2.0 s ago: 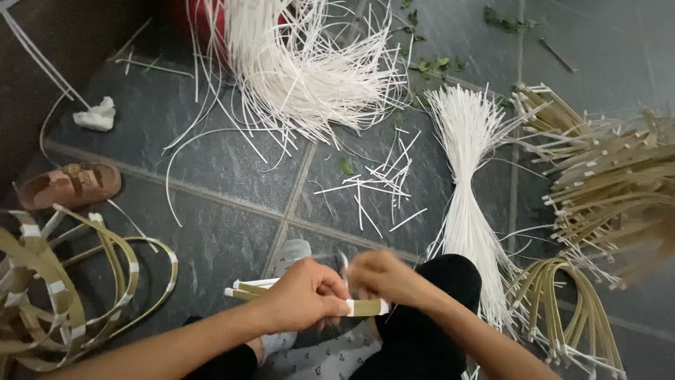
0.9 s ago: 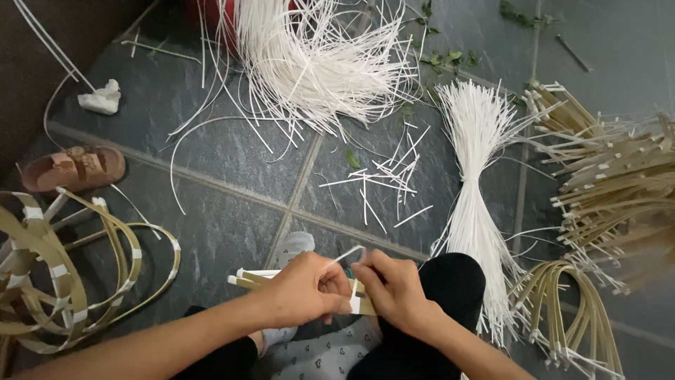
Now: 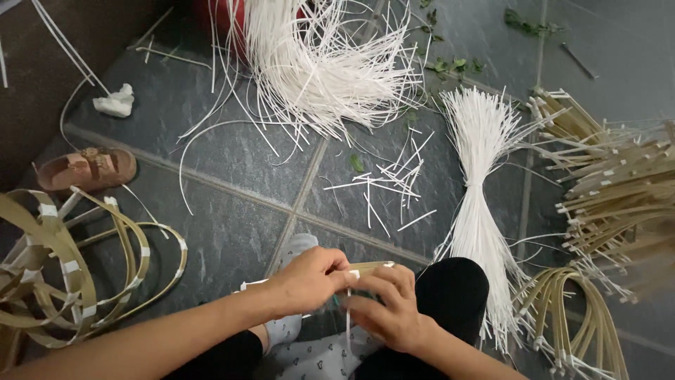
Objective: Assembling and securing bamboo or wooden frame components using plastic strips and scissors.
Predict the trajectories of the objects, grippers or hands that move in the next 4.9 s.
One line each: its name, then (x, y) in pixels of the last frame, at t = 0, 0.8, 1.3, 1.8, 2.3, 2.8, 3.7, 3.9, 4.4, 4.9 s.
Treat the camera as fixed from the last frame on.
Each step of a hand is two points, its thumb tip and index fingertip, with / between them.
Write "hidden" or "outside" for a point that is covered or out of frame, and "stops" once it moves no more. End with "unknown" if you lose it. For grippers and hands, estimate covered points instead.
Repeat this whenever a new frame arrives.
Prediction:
curved bamboo frame with white crossbars: (327, 277) (321, 289) (356, 242) (400, 265) (379, 218) (342, 180) (353, 202) (350, 192) (348, 200) (350, 210)
white plastic binding strip: (349, 322) (360, 219) (426, 263) (384, 259) (426, 227) (418, 229) (388, 218) (372, 206) (337, 208) (324, 208)
left hand: (356, 278)/(344, 286) (350, 305)/(356, 290) (364, 310)/(366, 305) (357, 325)/(371, 317) (339, 247)/(337, 237) (336, 224)/(338, 218) (354, 231)/(357, 218) (336, 208)/(341, 206) (325, 210)/(332, 209) (315, 216)/(323, 214)
right hand: (350, 309)/(346, 300) (356, 278)/(355, 284) (448, 245)/(435, 244) (372, 313)/(369, 312) (369, 255)/(370, 249) (367, 227)/(363, 228) (413, 210)/(412, 204) (395, 204)/(397, 193) (356, 201)/(358, 192) (335, 209)/(337, 202)

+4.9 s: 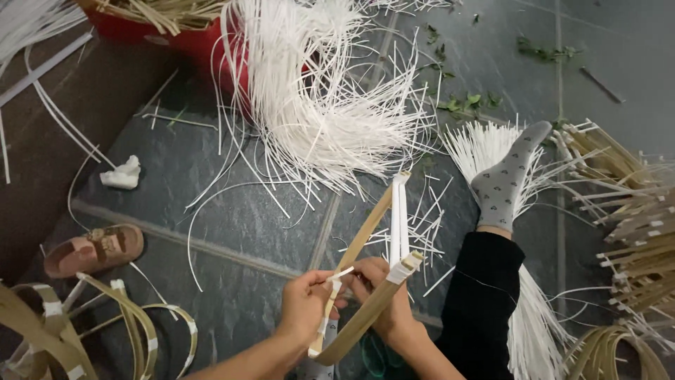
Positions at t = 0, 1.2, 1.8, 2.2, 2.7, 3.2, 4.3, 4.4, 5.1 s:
curved bamboo frame with white crossbars: (369, 274) (366, 265) (375, 272) (390, 277) (403, 282) (404, 296) (335, 260) (338, 271) (296, 244)
white plastic binding strip: (341, 274) (350, 269) (350, 271) (350, 270) (343, 290) hidden (348, 376) outside (357, 291)
left hand: (331, 282)/(340, 277) (337, 279)/(345, 274) (338, 285)/(346, 277) (340, 278)/(351, 273) (335, 270)/(345, 263) (325, 257)/(333, 251) (351, 332)/(348, 325) (347, 341)/(346, 333) (322, 309)/(320, 288)
right hand: (352, 277)/(354, 269) (350, 283)/(353, 272) (352, 277)/(356, 278) (359, 273)/(359, 268) (344, 304)/(356, 286) unknown

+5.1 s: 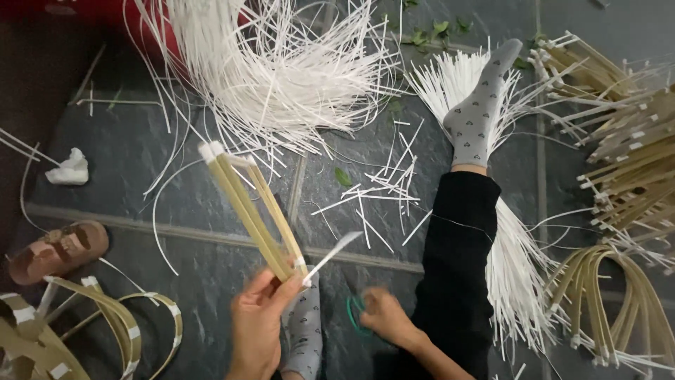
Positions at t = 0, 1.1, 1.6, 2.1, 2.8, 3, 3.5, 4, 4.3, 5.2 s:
curved bamboo frame with white crossbars: (258, 216) (278, 219) (362, 285) (360, 278) (320, 265) (300, 276) (311, 287) (307, 287) (247, 292) (321, 315)
green-handled scissors: (358, 308) (366, 316) (380, 323) (380, 323) (380, 323) hidden hidden hidden (368, 313) (386, 289)
left hand: (296, 279)/(292, 258) (313, 306)/(315, 290) (343, 350)/(351, 346) (340, 303)/(359, 304) (257, 250)/(243, 224) (241, 234)/(240, 213) (264, 234)/(268, 215) (262, 223)/(269, 203) (269, 215)/(285, 205) (332, 278)/(345, 281)
right hand: (364, 316)/(362, 299) (369, 326)/(375, 305) (395, 238)/(387, 241) (379, 244)/(370, 238) (376, 260)/(372, 259) (339, 321)/(354, 296) (355, 319)/(371, 318) (358, 328)/(356, 312) (378, 326)/(378, 298) (381, 291)/(394, 263)

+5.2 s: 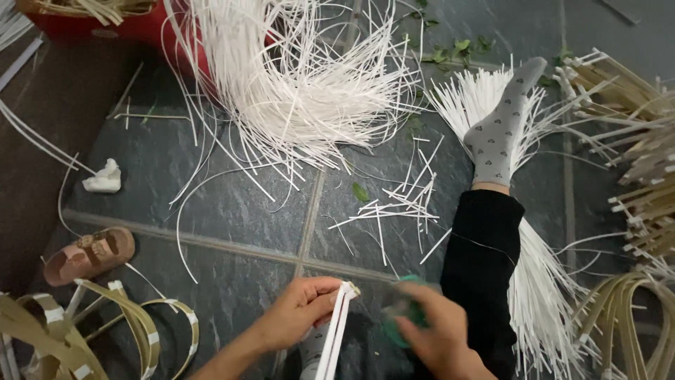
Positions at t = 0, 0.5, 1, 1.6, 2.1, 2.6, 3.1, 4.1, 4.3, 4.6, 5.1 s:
green-handled scissors: (399, 311) (399, 302) (405, 299) (381, 305) (381, 305) (383, 302) (396, 294) (389, 308) (386, 300) (386, 283) (395, 288)
left hand: (345, 296)/(358, 300) (344, 292)/(359, 291) (342, 288)/(357, 285) (339, 290)/(357, 286) (344, 294)/(363, 289) (346, 296)/(364, 294) (348, 294)/(366, 289) (348, 303)/(363, 304) (344, 299)/(363, 294) (339, 288)/(358, 282) (338, 282)/(359, 274)
right hand: (394, 312)/(408, 285) (394, 307)/(401, 280) (401, 296)/(414, 274) (370, 341)/(380, 283) (363, 347)/(378, 281) (367, 312)/(382, 290) (386, 291)/(393, 279) (379, 316)/(393, 299) (377, 306)/(386, 291) (375, 285)/(390, 281) (379, 296)/(383, 268)

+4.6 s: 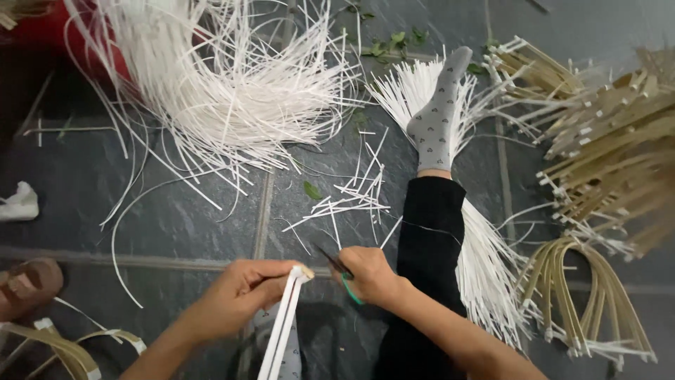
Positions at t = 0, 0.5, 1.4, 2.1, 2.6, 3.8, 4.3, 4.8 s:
curved bamboo frame with white crossbars: (282, 323) (283, 321) (289, 327) (287, 324) (284, 325) (243, 262) (333, 282) (308, 293)
green-handled scissors: (342, 271) (346, 274) (333, 284) (330, 286) (331, 282) (355, 255) (369, 238) (363, 252)
left hand: (291, 284)/(311, 275) (289, 278)/(310, 267) (296, 288)/(309, 287) (292, 289)/(305, 284) (289, 287)/(303, 280) (185, 215)/(185, 193) (286, 285)/(307, 267) (310, 245)/(327, 238)
right hand: (332, 275)/(346, 268) (333, 284)/(334, 257) (327, 304)/(321, 255) (324, 305)/(326, 271) (323, 303)/(325, 261) (335, 269)/(325, 251) (331, 241)/(330, 241) (333, 262)/(334, 249)

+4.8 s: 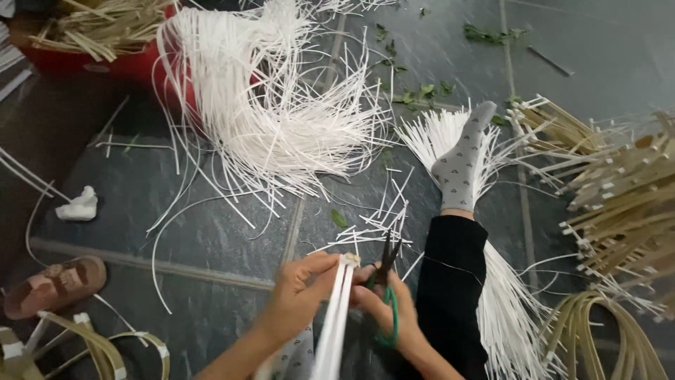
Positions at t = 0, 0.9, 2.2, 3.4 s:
curved bamboo frame with white crossbars: (332, 317) (334, 324) (324, 328) (322, 335)
green-handled scissors: (386, 283) (404, 284) (364, 291) (360, 298)
left hand: (341, 270)/(356, 264) (332, 279)/(345, 275) (330, 289)/(346, 279) (326, 295)/(342, 285)
right hand: (357, 290)/(358, 277) (389, 276)/(386, 260) (355, 303)/(357, 260) (357, 306)/(365, 292)

